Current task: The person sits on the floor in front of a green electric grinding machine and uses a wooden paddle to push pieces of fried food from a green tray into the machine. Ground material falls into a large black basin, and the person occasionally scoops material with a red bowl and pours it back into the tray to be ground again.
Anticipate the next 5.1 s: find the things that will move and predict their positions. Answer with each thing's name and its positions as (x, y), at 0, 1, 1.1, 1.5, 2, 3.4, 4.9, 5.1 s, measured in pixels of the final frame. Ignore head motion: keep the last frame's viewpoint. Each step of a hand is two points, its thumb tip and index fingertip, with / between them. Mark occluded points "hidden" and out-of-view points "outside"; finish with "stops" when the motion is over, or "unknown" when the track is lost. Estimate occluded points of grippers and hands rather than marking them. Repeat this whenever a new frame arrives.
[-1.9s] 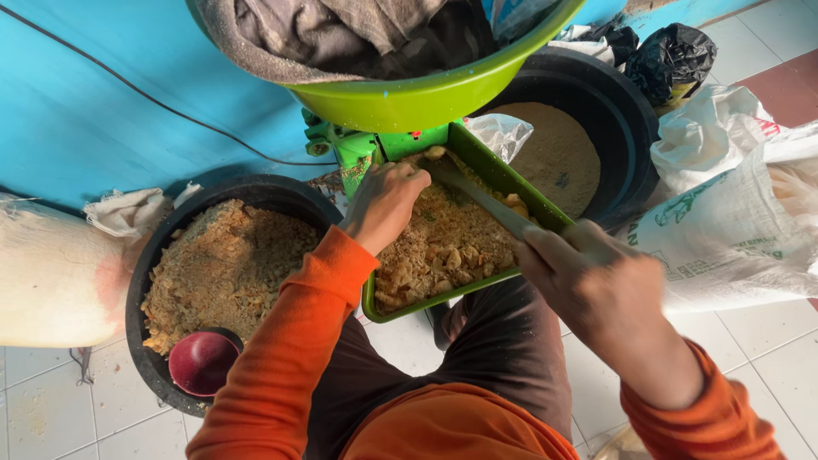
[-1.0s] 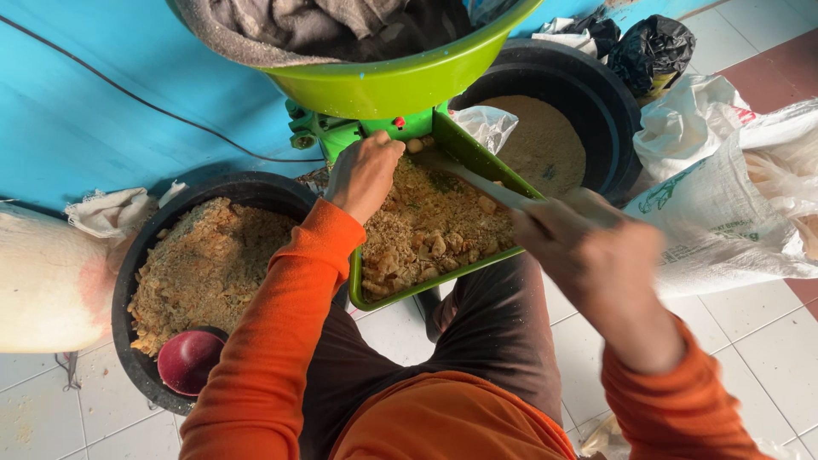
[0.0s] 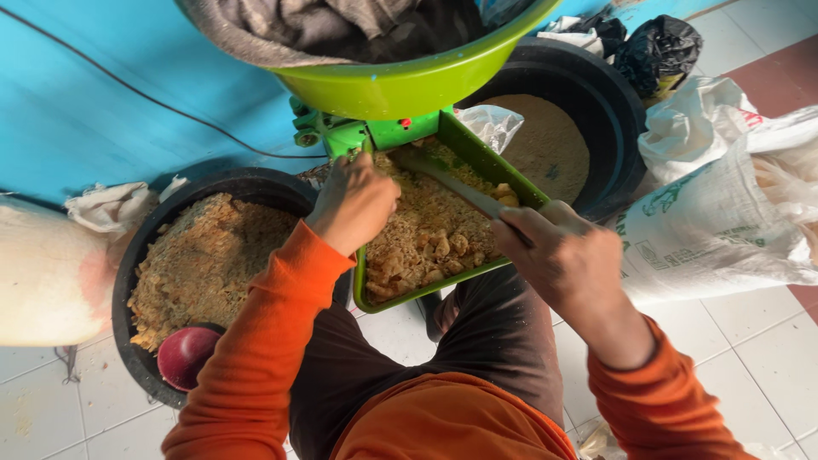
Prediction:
wooden paddle: (469, 194) (469, 181) (470, 182) (430, 206) (427, 218) (450, 185) (429, 197) (442, 190)
left hand: (379, 202)/(376, 212) (386, 193)/(374, 204) (394, 219)/(375, 230) (395, 229)/(381, 231) (390, 235)/(377, 237) (389, 235)/(378, 233) (390, 239)/(381, 240) (390, 241)/(380, 240)
right hand: (495, 224)/(503, 212) (499, 217)/(510, 206) (505, 218)/(518, 212) (459, 241)/(468, 233) (458, 258)/(466, 253) (469, 208)/(479, 195) (451, 226)/(463, 221) (464, 214)/(472, 204)

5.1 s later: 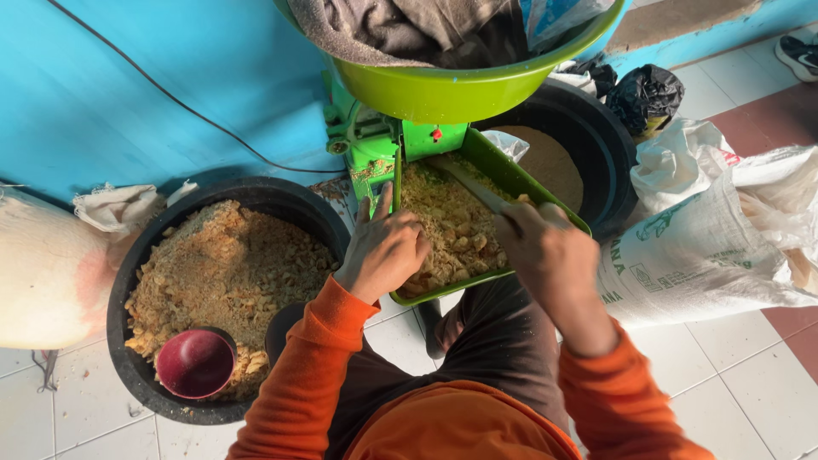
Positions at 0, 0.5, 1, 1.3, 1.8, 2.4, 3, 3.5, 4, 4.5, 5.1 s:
wooden paddle: (481, 192) (565, 202) (553, 244) (547, 219) (556, 229) (586, 252) (613, 276) (534, 209) (506, 189) (541, 212) (475, 186)
left hand: (422, 241)/(410, 241) (417, 228)/(403, 227) (411, 221)/(403, 228) (412, 195)/(417, 196) (434, 215)/(440, 216) (439, 209)/(433, 213) (447, 221)/(435, 234) (446, 199)/(411, 227) (443, 200)/(413, 230) stops
right hand: (500, 214)/(508, 206) (638, 238)/(646, 233) (623, 289)/(630, 280) (613, 264)/(622, 242) (641, 275)/(611, 263) (661, 286)/(676, 283) (691, 300)/(733, 296) (575, 242)/(597, 238) (542, 229)/(554, 226) (604, 247)/(626, 244) (496, 229)/(498, 215)

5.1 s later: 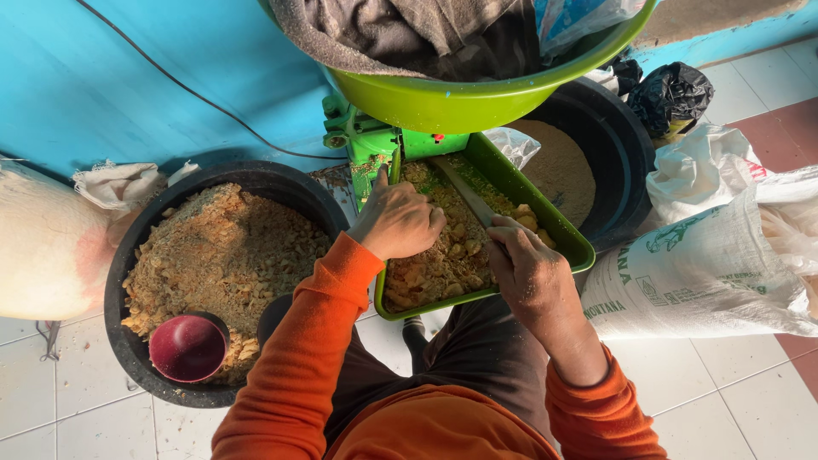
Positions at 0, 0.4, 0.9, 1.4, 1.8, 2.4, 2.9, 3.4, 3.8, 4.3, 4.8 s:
wooden paddle: (472, 199) (479, 208) (511, 223) (501, 209) (487, 197) (508, 207) (530, 226) (480, 222) (542, 232) (550, 243) (532, 220)
left hand: (435, 206)/(405, 234) (434, 207)/(407, 234) (433, 215)/(405, 241) (435, 220)/(409, 241) (436, 224)/(412, 241) (435, 225)/(418, 233) (433, 221)/(412, 239) stops
right hand: (490, 247)/(494, 233) (508, 259)/(508, 243) (566, 282)/(566, 266) (533, 258)/(533, 242) (503, 239)/(502, 222) (535, 251)/(542, 237) (603, 272)/(613, 262) (507, 275)/(508, 258) (603, 287)/(607, 270) (600, 290)/(615, 278) (571, 268)/(585, 263)

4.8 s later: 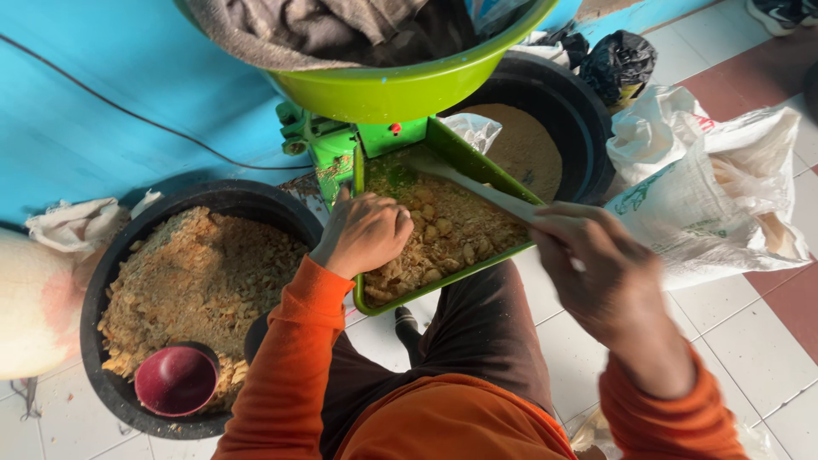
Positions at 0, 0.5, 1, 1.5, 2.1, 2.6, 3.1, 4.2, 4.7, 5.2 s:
wooden paddle: (489, 194) (451, 184) (497, 215) (441, 191) (449, 182) (558, 234) (467, 205) (451, 183) (437, 201) (556, 210)
left hand: (406, 210)/(388, 231) (404, 214)/(387, 231) (404, 215)/(399, 222) (405, 217)/(389, 232) (405, 218)/(408, 211) (401, 224)/(401, 226) (399, 223)/(403, 222) (400, 227)/(405, 220) (400, 235)/(400, 233) (407, 228)/(401, 229)
right hand: (532, 234)/(544, 227) (480, 217)/(484, 208) (559, 251)/(562, 229) (467, 230)/(470, 219) (473, 215)/(476, 207) (650, 250)/(653, 225) (517, 242)/(525, 233) (486, 225)/(494, 214) (481, 237)/(489, 230) (665, 251)/(674, 236)

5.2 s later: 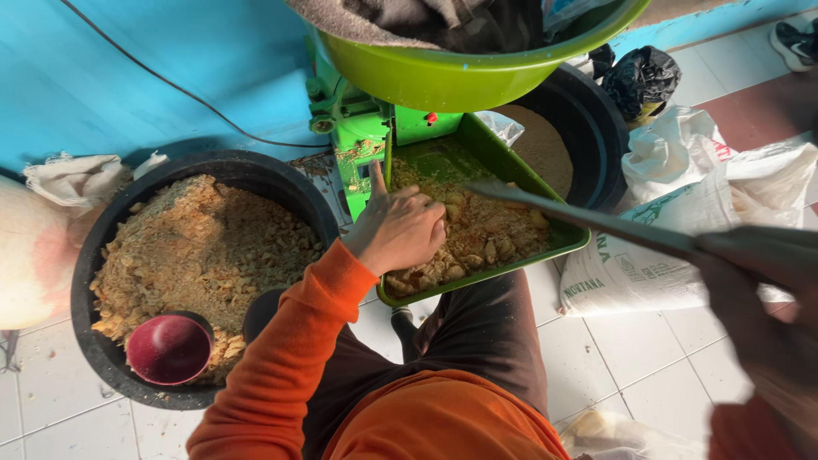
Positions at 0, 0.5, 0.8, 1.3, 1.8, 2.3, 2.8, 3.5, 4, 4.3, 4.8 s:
wooden paddle: (596, 221) (584, 221) (525, 189) (491, 177) (556, 221) (494, 185) (505, 184) (533, 196) (533, 200) (587, 233) (499, 226)
left hand: (434, 221)/(426, 222) (451, 219)/(440, 227) (447, 227)/(443, 222) (439, 219)/(454, 208) (427, 169)/(434, 165) (425, 210)/(409, 216) (427, 212)/(417, 212) (428, 203)/(427, 194) (425, 224)/(412, 225) (418, 244)/(400, 248) (422, 237)/(400, 236)
right hand: (708, 275)/(719, 261) (652, 266)/(672, 248) (571, 230)/(585, 223) (519, 218)/(524, 206) (626, 270)/(640, 263) (524, 222)/(531, 210) (543, 225)/(550, 216) (640, 217)/(641, 221) (628, 233)/(638, 235) (706, 270)/(717, 259) (552, 269)/(569, 254)

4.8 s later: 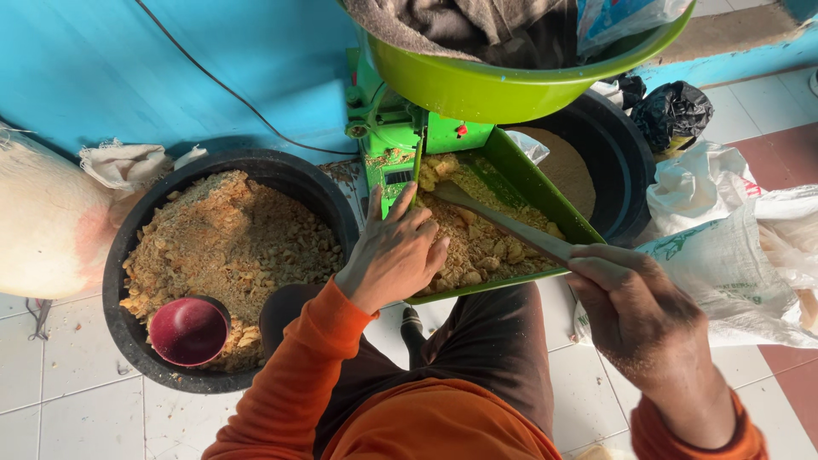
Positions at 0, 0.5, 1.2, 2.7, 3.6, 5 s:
wooden paddle: (521, 231) (509, 219) (553, 223) (527, 220) (533, 220) (572, 219)
left hand: (444, 240)/(422, 238) (440, 232)/(421, 228) (438, 196)/(440, 188) (472, 217)/(447, 230) (459, 229)/(440, 243) (469, 237)/(462, 235)
right hand: (570, 276)/(587, 262) (550, 263)/(566, 256) (583, 266)/(612, 260) (540, 268)/(554, 263) (573, 265)/(585, 266) (622, 258)/(636, 253)

